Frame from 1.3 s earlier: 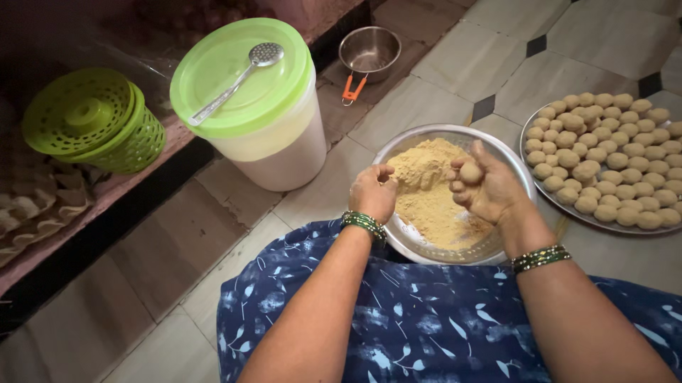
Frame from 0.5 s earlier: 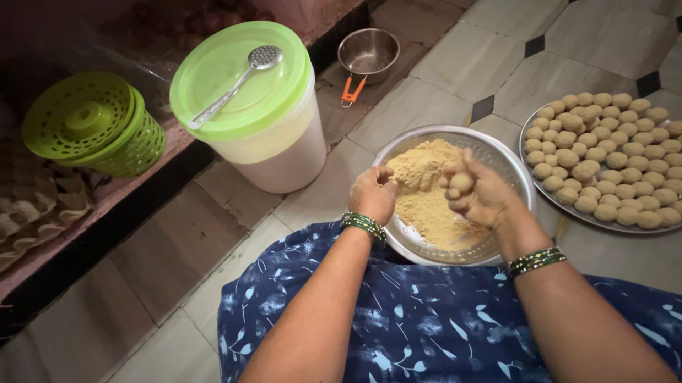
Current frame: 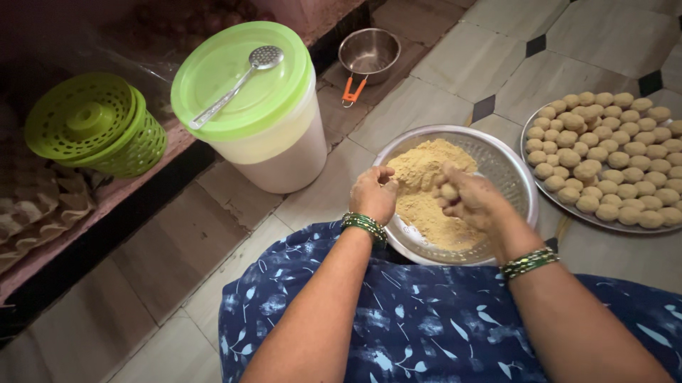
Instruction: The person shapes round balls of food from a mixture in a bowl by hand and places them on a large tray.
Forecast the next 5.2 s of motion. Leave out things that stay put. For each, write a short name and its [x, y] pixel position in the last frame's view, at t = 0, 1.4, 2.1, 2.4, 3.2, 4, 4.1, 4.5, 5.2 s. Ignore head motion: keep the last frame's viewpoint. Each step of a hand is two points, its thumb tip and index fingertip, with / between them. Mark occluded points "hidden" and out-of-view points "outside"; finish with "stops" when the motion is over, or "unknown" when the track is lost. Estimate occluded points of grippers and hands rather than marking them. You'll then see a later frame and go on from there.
round tan dough ball (laddu): [450, 191] [456, 189] [460, 180] [442, 193] [441, 197] [436, 198] [440, 180] [451, 186] [466, 185]
right hand: [448, 161]/[444, 179] [454, 153]/[457, 181] [457, 145]/[461, 177] [439, 168]/[436, 183] [440, 169]/[433, 187] [434, 174]/[431, 188] [444, 164]/[433, 174] [448, 154]/[452, 182] [461, 148]/[459, 173]

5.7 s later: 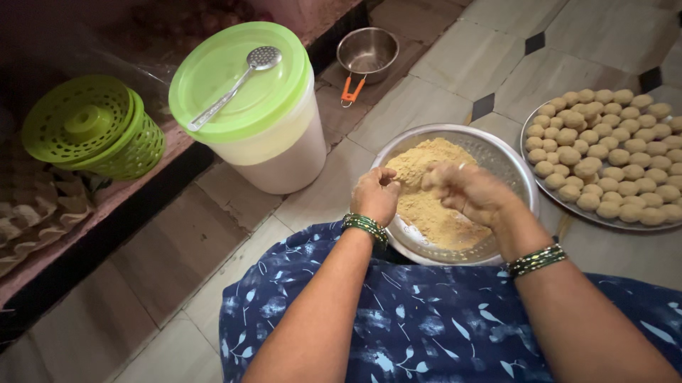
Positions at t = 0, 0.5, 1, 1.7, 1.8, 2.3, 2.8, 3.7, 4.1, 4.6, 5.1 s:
round tan dough ball (laddu): [438, 179] [459, 184] [460, 179] [456, 162] [461, 173] [447, 194] [456, 184] [447, 186] [433, 185] [444, 189] [454, 170]
right hand: [444, 164]/[432, 172] [457, 150]/[463, 180] [467, 146]/[451, 167] [460, 146]/[439, 163] [471, 142]/[446, 163] [444, 161]/[440, 184] [453, 149]/[454, 176] [443, 154]/[452, 185] [436, 168]/[424, 178] [438, 161]/[444, 185] [464, 146]/[441, 166]

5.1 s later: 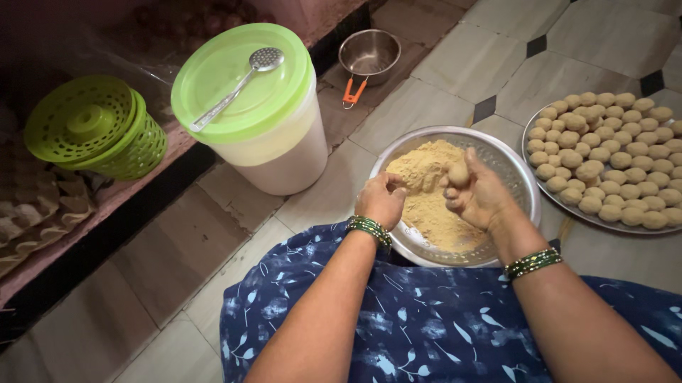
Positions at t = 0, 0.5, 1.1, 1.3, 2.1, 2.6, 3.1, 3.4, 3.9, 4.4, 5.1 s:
round tan dough ball (laddu): [458, 173] [449, 197] [453, 189] [453, 198] [460, 192] [464, 186] [434, 190] [453, 190] [444, 191] [448, 192] [454, 192]
right hand: [468, 150]/[445, 169] [441, 168]/[442, 191] [459, 155]/[454, 187] [450, 165]/[450, 190] [457, 158]/[458, 182] [469, 149]/[456, 175] [443, 175]/[434, 181] [464, 154]/[444, 176] [446, 167]/[438, 181] [446, 160]/[451, 190] [452, 156]/[446, 183]

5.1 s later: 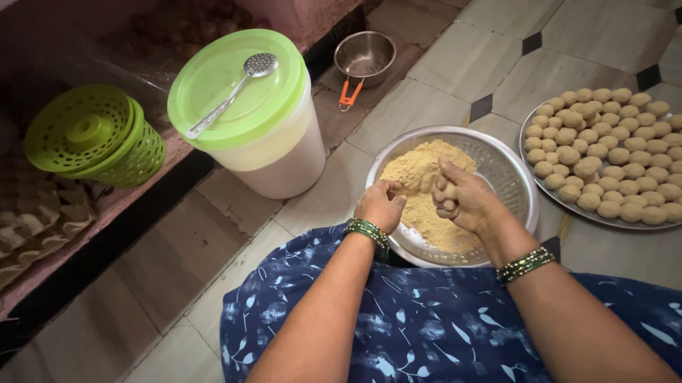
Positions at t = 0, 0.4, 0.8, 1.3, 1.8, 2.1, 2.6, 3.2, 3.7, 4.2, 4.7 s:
round tan dough ball (laddu): [450, 191] [434, 194] [450, 193] [436, 185] [447, 192] [449, 172] [447, 190] [464, 176] [541, 113] [647, 162] [625, 162]
right hand: [446, 155]/[441, 183] [438, 169]/[429, 185] [447, 157]/[443, 184] [441, 169]/[429, 178] [440, 162]/[451, 191] [454, 154]/[440, 167] [442, 164]/[444, 187] [466, 147]/[465, 175] [552, 102]/[532, 118] [638, 162]/[654, 156] [625, 171]/[641, 157]

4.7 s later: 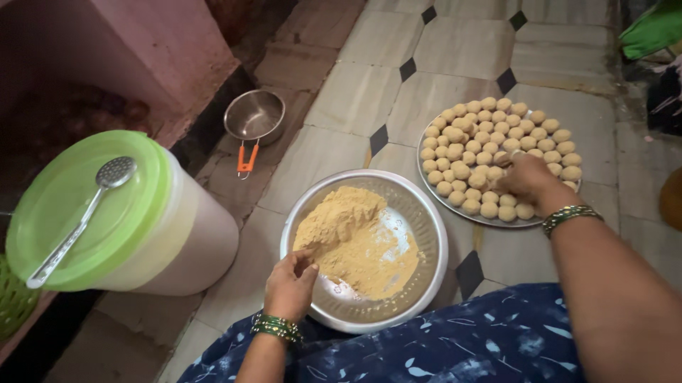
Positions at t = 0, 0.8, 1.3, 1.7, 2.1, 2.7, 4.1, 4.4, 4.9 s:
left hand: [315, 266]/[306, 255] [295, 284]/[288, 275] [296, 284]/[289, 271] [297, 282]/[289, 267] [296, 286]/[294, 273] [302, 290]/[297, 278] [320, 306]/[303, 290] [322, 300]/[303, 288] [319, 320]/[301, 292]
right hand: [497, 183]/[506, 167] [339, 285]/[327, 234] [343, 280]/[336, 262] [349, 276]/[333, 268] [353, 291]/[353, 286] [364, 256]/[378, 246] [358, 287]/[363, 283] [360, 290]/[353, 284] [352, 269]/[354, 264]

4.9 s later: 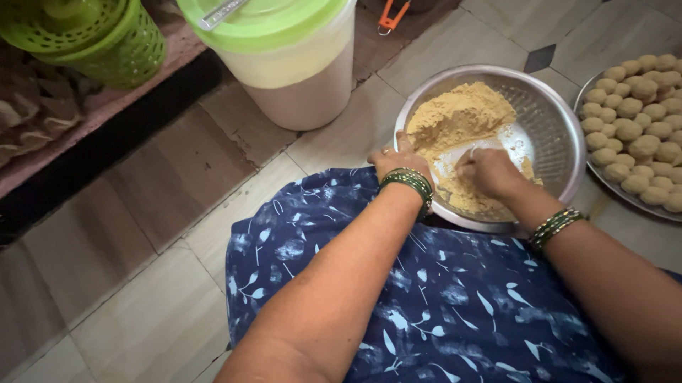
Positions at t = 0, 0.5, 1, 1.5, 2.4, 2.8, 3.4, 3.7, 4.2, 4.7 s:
left hand: [423, 197]/[412, 165] [422, 184]/[411, 163] [424, 216]/[412, 162] [424, 213]/[410, 160] [422, 209]/[410, 161] [424, 211]/[412, 161] [423, 212]/[411, 160] [422, 210]/[409, 158] [423, 210]/[410, 160] [423, 208]/[408, 151]
right hand: [459, 172]/[461, 170] [464, 206]/[481, 181] [473, 174]/[485, 163] [468, 168]/[470, 162] [453, 185]/[453, 184] [468, 185]/[487, 169] [470, 171]/[479, 160] [506, 189]/[516, 168] [505, 193]/[519, 174] [471, 163]/[461, 163]

